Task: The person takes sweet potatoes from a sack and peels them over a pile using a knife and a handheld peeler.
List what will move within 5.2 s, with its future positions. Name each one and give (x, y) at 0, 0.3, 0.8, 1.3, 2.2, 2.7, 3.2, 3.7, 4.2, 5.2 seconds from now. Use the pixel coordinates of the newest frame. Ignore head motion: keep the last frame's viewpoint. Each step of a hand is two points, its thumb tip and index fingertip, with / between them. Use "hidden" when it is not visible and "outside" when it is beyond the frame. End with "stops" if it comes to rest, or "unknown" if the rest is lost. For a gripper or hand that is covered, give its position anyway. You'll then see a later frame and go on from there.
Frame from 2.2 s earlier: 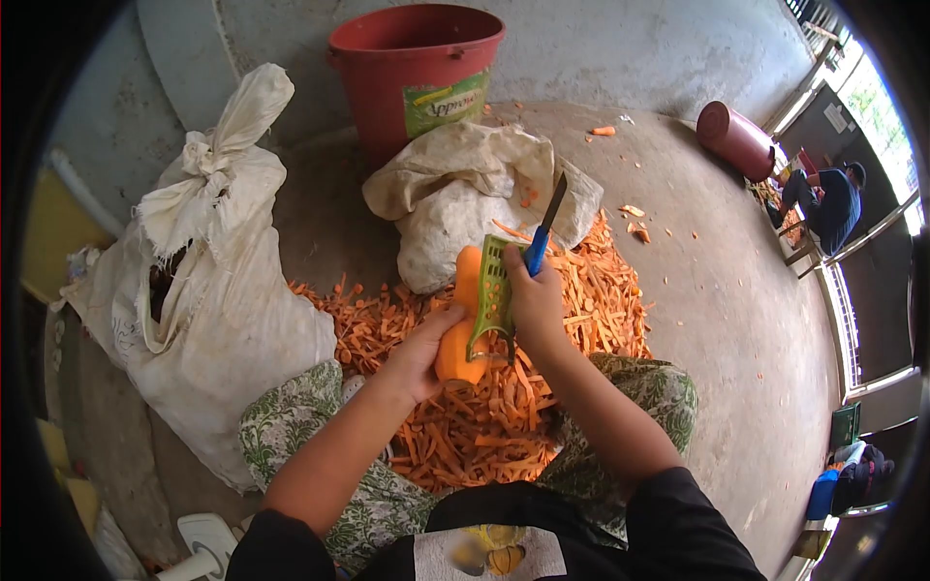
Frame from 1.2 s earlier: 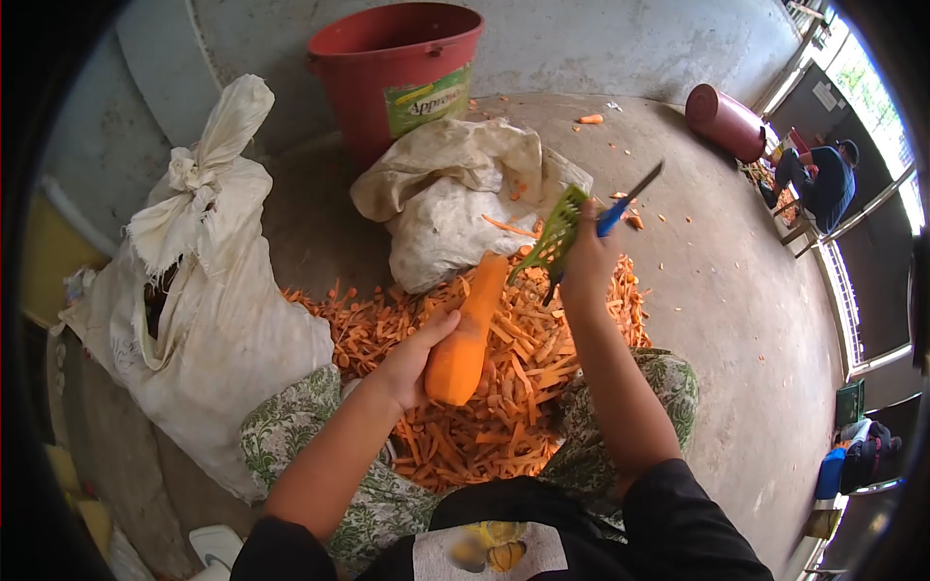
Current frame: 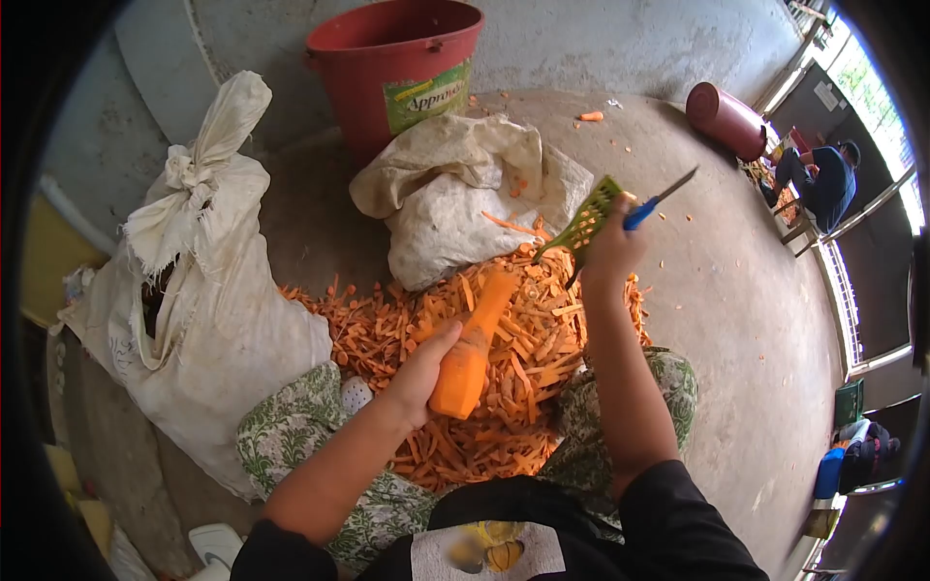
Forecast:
peeled orange sweet potato: (472, 346) (458, 332) (449, 317) (459, 350) (481, 351) (462, 342) (450, 312) (446, 320) (457, 356) (465, 342)
green handheld peeler: (584, 225) (529, 252) (515, 261) (468, 304) (547, 237) (520, 254) (522, 255) (475, 294) (461, 308) (600, 222)
blue-handled knife: (654, 202) (597, 220) (557, 241) (528, 238) (596, 216) (592, 221) (594, 216) (536, 224) (511, 261) (666, 205)
left hand: (451, 323)/(482, 343) (433, 310)/(467, 324) (422, 297)/(448, 295) (439, 301)/(466, 301) (460, 325)/(480, 318) (440, 310)/(464, 306) (423, 295)/(460, 302) (431, 299)/(464, 302) (435, 310)/(464, 310) (444, 325)/(471, 320)
right hand: (623, 196)/(608, 211) (566, 214)/(559, 227) (539, 224)/(544, 231) (494, 249)/(496, 276) (581, 204)/(580, 219) (557, 217)/(553, 232) (557, 214)/(553, 234) (500, 243)/(493, 266) (486, 254)/(491, 277) (637, 202)/(620, 213)

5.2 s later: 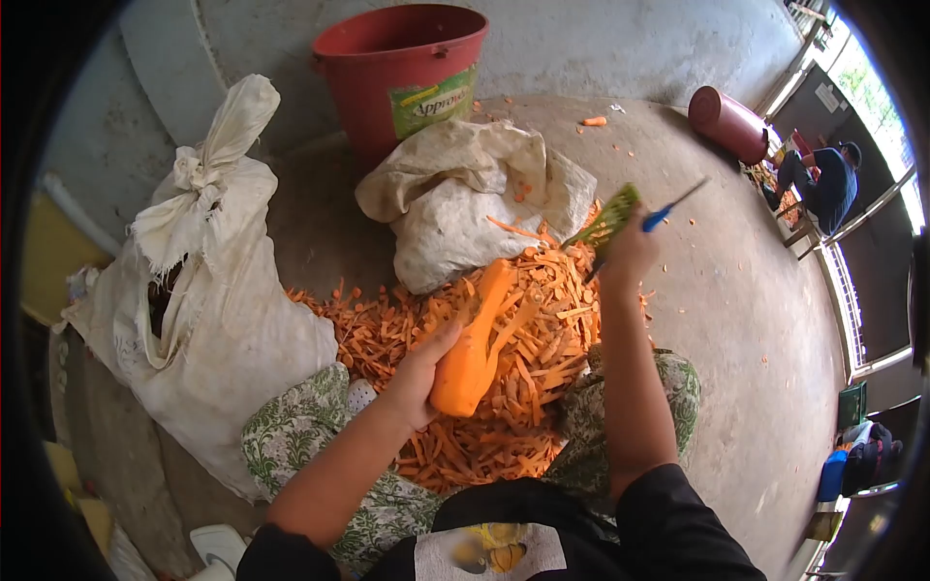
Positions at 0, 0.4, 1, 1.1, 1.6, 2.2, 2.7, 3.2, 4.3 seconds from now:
peeled orange sweet potato: (474, 341) (458, 360) (482, 362) (467, 348) (462, 370) (481, 376) (462, 335) (468, 335) (481, 370)
green handheld peeler: (604, 225) (464, 311) (597, 230) (572, 238) (464, 323) (528, 259) (541, 254) (514, 303) (484, 306)
blue-handled knife: (668, 208) (520, 248) (659, 214) (640, 209) (515, 262) (571, 234) (603, 215) (578, 239) (527, 264)
left hand: (453, 324)/(479, 320) (439, 302)/(472, 310) (470, 335)/(491, 351) (455, 317)/(475, 333) (442, 313)/(471, 315) (471, 337)/(492, 356) (450, 308)/(466, 311) (449, 311)/(487, 321) (464, 320)/(491, 328)
right hand: (640, 205)/(624, 216) (488, 258)/(491, 278) (635, 210)/(622, 225) (605, 210)/(593, 226) (487, 270)/(491, 291) (557, 226)/(557, 240) (575, 219)/(562, 238) (541, 253)/(532, 272) (508, 259)/(514, 274)

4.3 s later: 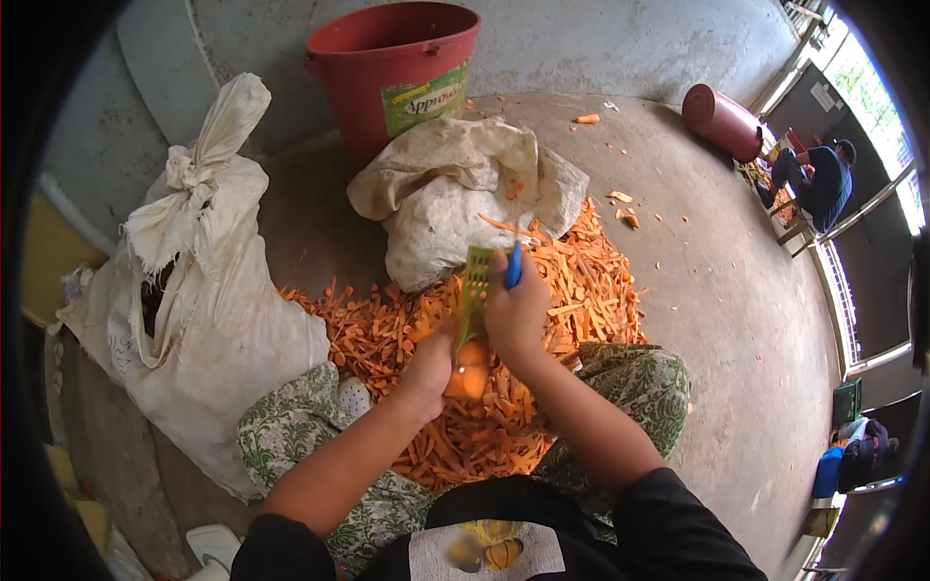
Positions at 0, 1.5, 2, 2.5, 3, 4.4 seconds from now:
peeled orange sweet potato: (469, 366) (469, 369) (469, 345) (456, 370) (445, 337) (456, 360)
green handheld peeler: (472, 302) (469, 307) (537, 256) (458, 319) (464, 317) (529, 287)
blue-handled knife: (514, 260) (519, 261) (607, 221) (510, 265) (510, 264) (602, 236)
left hand: (453, 316)/(479, 325) (457, 324)/(484, 331) (455, 320)/(490, 336) (434, 303)/(472, 307) (433, 305)/(466, 310) (450, 314)/(477, 332)
right hand: (495, 256)/(502, 270) (494, 261)/(497, 279) (573, 222)/(560, 239) (482, 272)/(484, 289) (485, 267)/(489, 285) (564, 242)/(553, 267)

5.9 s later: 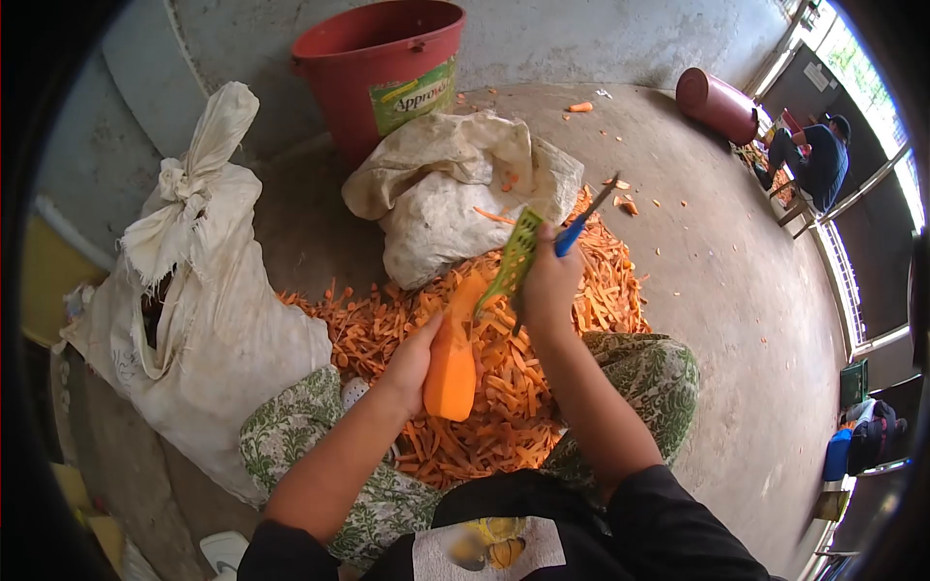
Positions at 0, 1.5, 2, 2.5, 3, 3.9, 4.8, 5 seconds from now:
peeled orange sweet potato: (455, 352) (440, 341) (453, 372) (481, 384) (440, 343) (467, 371) (452, 366) (453, 369)
green handheld peeler: (513, 263) (471, 301) (449, 322) (543, 243) (464, 305) (563, 245) (483, 284) (474, 290)
blue-handled knife: (583, 219) (543, 238) (492, 272) (588, 227) (528, 238) (623, 222) (539, 232) (520, 247)
left hand: (437, 314)/(470, 329) (425, 307)/(457, 316) (428, 305)/(456, 308) (455, 335)/(485, 360) (424, 305)/(456, 315) (452, 330)/(483, 362) (441, 319)/(474, 335) (443, 326)/(473, 340)
right hand: (545, 225)/(535, 249) (498, 250)/(493, 272) (471, 270)/(478, 294) (574, 217)/(568, 233) (490, 251)/(488, 277) (599, 223)/(584, 235) (510, 243)/(506, 267) (498, 250)/(498, 275)

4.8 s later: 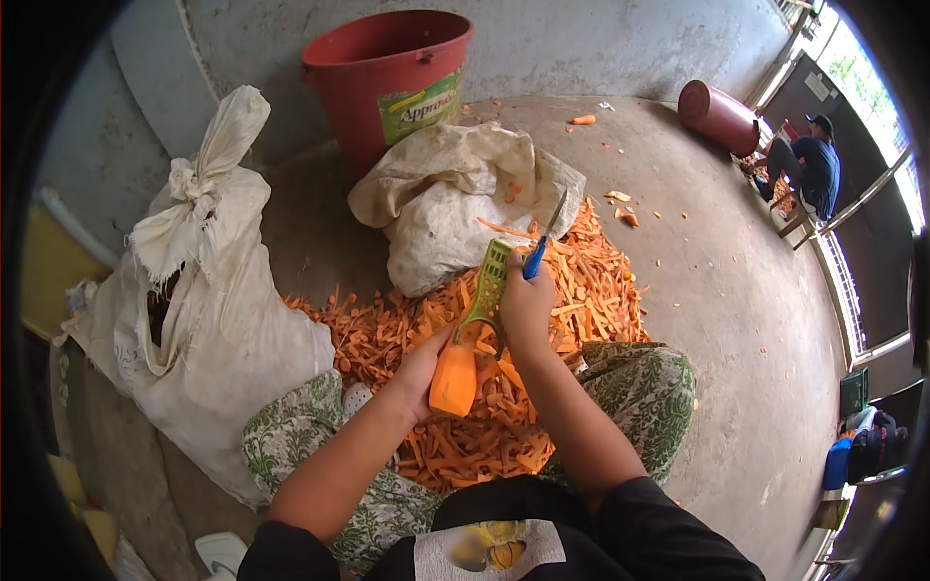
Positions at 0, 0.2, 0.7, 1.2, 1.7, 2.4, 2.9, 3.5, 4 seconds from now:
peeled orange sweet potato: (456, 369) (458, 372) (454, 373) (463, 379) (462, 357) (456, 347) (447, 324) (461, 351) (472, 321)
green handheld peeler: (488, 290) (479, 296) (467, 310) (483, 290) (540, 260) (522, 276) (504, 365) (478, 396) (509, 339)
blue-handled knife: (542, 241) (524, 256) (517, 257) (525, 257) (600, 237) (561, 239) (480, 312) (462, 281) (536, 247)
left hand: (447, 324)/(479, 340) (449, 331)/(477, 344) (445, 320)/(471, 331) (456, 332)/(478, 344) (448, 329)/(472, 346) (461, 324)/(471, 329) (456, 346)/(450, 318) (484, 355)/(475, 333) (417, 351)/(446, 313)
right hand: (514, 252)/(510, 275) (503, 258)/(503, 283) (491, 263)/(493, 287) (509, 254)/(512, 269) (575, 236)/(564, 248) (540, 239)/(543, 254) (497, 334)/(508, 329) (439, 352)/(432, 338) (510, 270)/(508, 287)

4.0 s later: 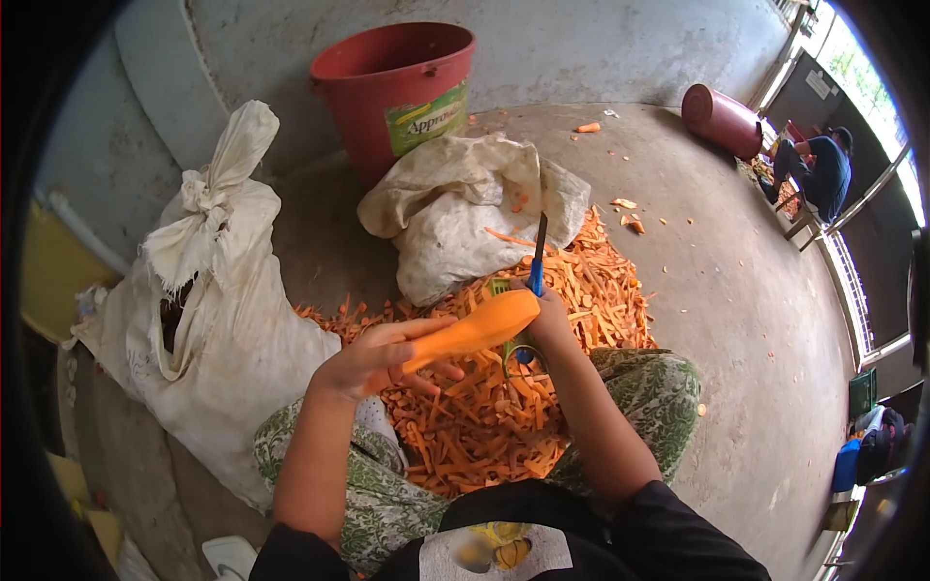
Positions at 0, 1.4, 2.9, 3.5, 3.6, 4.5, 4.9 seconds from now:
peeled orange sweet potato: (477, 328) (440, 317) hidden hidden hidden hidden hidden
green handheld peeler: (514, 346) (491, 370) (596, 315) (580, 318) (576, 319) (543, 333) (548, 334)
blue-handled knife: (539, 257) (478, 329) (623, 276) (603, 277) (598, 280) (542, 281) (546, 283)
left hand: (424, 357)/(453, 321) (444, 340)/(435, 312) (174, 316)/(176, 313) (175, 346)/(173, 348) (172, 324)/(174, 324) (190, 324)/(189, 322) (175, 325)/(174, 321)
right hand: (514, 279)/(513, 296) (491, 339)/(500, 329) (605, 273)/(612, 288) (588, 277)/(599, 290) (581, 280)/(593, 290) (543, 301)/(556, 301) (545, 303)/(560, 304)

